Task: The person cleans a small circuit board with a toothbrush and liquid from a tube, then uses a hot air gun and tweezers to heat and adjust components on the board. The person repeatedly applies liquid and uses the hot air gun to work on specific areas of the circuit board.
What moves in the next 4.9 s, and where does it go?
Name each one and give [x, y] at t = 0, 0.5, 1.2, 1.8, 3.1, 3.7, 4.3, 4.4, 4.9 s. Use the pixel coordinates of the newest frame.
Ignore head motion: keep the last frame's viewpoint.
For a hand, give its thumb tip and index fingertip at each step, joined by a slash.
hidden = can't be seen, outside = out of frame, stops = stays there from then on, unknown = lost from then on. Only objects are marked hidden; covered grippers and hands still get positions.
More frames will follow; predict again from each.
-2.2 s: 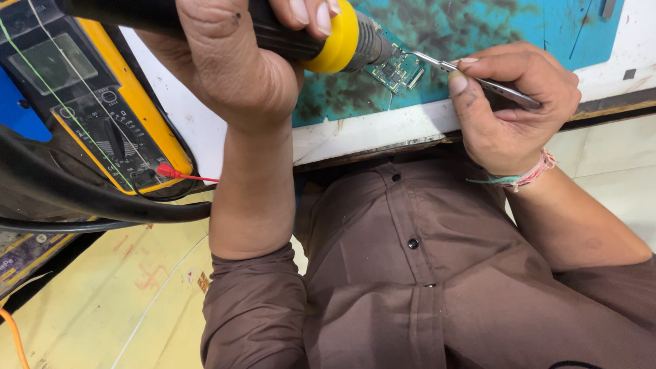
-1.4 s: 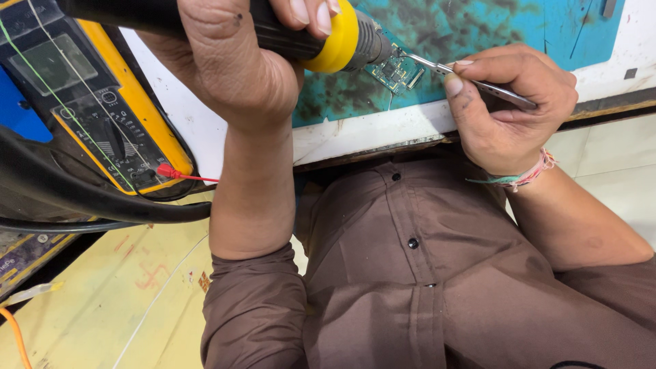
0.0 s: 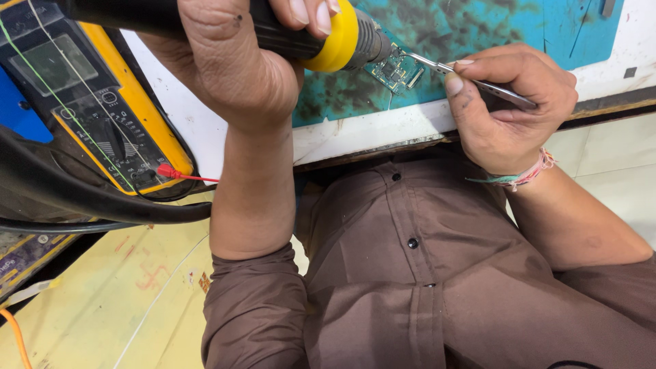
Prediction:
left hand: outside outside outside/[269, 5] outside/[269, 8] outside outside outside/[268, 1] outside/[270, 4] [135, 17]/[270, 7]

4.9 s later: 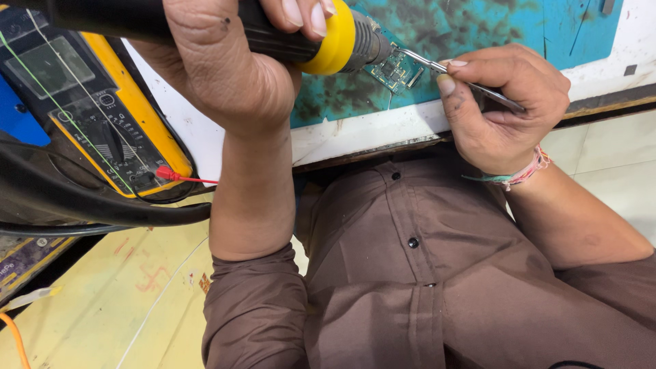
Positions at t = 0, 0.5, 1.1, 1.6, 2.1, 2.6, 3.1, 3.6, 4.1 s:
black and yellow hot air gun: [266, 31] [266, 31] [267, 31] [266, 32] [266, 32] [266, 32] [264, 33] [237, 43] [170, 229]
left hand: [130, 24]/[265, 11] [131, 18]/[262, 5] [134, 18]/[268, 16] [145, 10]/[269, 16] [138, 19]/[266, 12] [146, 13]/[269, 14] [151, 13]/[268, 17] [148, 4]/[227, 19] [18, 325]/[108, 260]

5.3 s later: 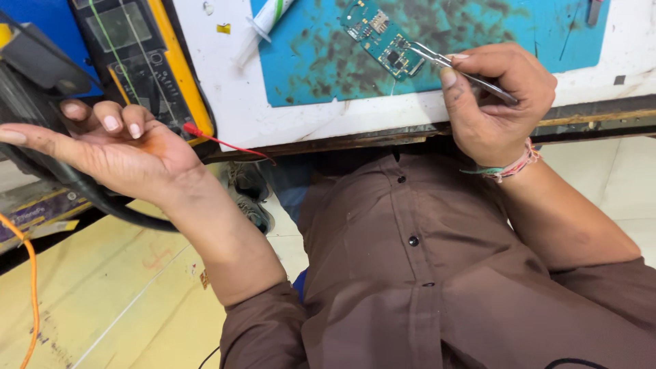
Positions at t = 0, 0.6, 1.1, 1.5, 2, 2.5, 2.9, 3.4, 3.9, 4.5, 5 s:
curved metal tweezers: [464, 73] [472, 60] [479, 51] [473, 66] [472, 67] [465, 67] [465, 68] [466, 70] [467, 72] [466, 71] [482, 65]
left hand: [20, 145]/[51, 110] [94, 134]/[125, 107] [393, 85]/[371, 42] [407, 85]/[377, 43] [411, 85]/[377, 42] [410, 87]/[379, 47] [410, 87]/[379, 47] [410, 89]/[379, 49] [409, 87]/[378, 47] [409, 88]/[377, 46] [380, 90]/[387, 5]
right hand: [453, 70]/[461, 66] [455, 59]/[472, 50] [464, 54]/[473, 37] [459, 62]/[468, 53] [456, 63]/[467, 53] [450, 65]/[461, 54] [450, 66]/[462, 55] [451, 66]/[463, 57] [453, 68]/[465, 59] [450, 69]/[462, 60] [471, 63]/[483, 55]

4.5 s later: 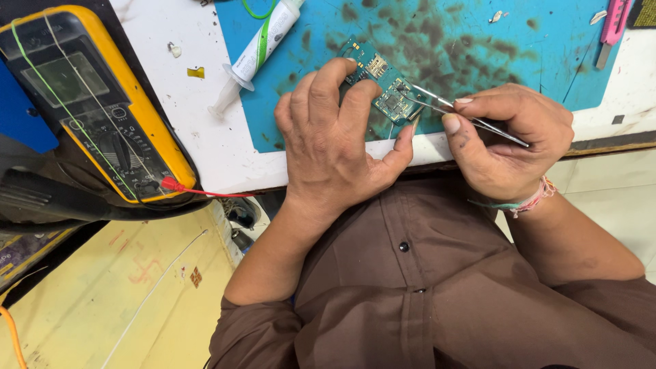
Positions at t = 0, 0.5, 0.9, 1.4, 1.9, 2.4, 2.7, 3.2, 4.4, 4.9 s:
curved metal tweezers: [469, 117] [487, 110] [483, 104] [475, 112] [470, 116] [471, 115] [472, 110] [478, 104] [489, 95] [487, 96]
small green circuit board: [379, 81] [385, 84] [382, 101] [398, 95] [398, 95] [399, 94] [394, 87] [392, 87] [393, 92] [393, 92]
flux syringe with white and green label: [255, 53] [255, 53] [255, 53] [255, 53] [255, 53] [255, 53] [255, 53] [255, 53] [334, 114] [338, 116]
left hand: [407, 129]/[373, 87] [376, 135]/[386, 48] [395, 123]/[357, 90] [400, 125]/[369, 97] [397, 132]/[372, 96] [399, 131]/[374, 96] [401, 117]/[368, 89] [403, 123]/[367, 94] [348, 123]/[339, 94] [351, 127]/[345, 97]
right hand: [453, 112]/[467, 104] [475, 107]/[489, 99] [470, 104]/[487, 89] [463, 109]/[477, 105] [457, 109]/[469, 111] [460, 109]/[468, 109] [462, 105]/[472, 106] [467, 106]/[483, 96] [492, 99]/[494, 81] [492, 98]/[492, 82]

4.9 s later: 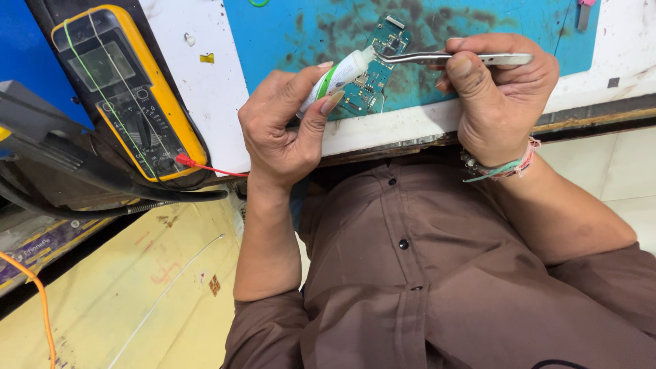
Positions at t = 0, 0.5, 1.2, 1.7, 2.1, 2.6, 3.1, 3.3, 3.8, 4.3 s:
curved metal tweezers: [456, 58] [457, 59] [455, 58] [454, 58] [460, 58] [446, 56] [442, 66] [440, 68] [442, 69] [434, 70]
flux syringe with white and green label: [325, 87] [326, 88] [326, 88] [326, 87] [299, 71] [288, 34] stops
left hand: [335, 94]/[325, 64] [334, 96]/[325, 66] [333, 94]/[326, 69] [333, 96]/[325, 68] [307, 73]/[288, 45] [343, 85]/[309, 59] [380, 105]/[353, 76] [376, 104]/[352, 78] [374, 102]/[352, 76] [379, 99]/[352, 77]
right hand: [459, 58]/[461, 47] [461, 59]/[462, 48] [460, 58]/[461, 48] [459, 57]/[462, 48] [463, 59]/[462, 49] [444, 66]/[455, 52] [439, 66]/[443, 63] [438, 70]/[441, 65] [439, 71]/[441, 66] [435, 75]/[436, 67]

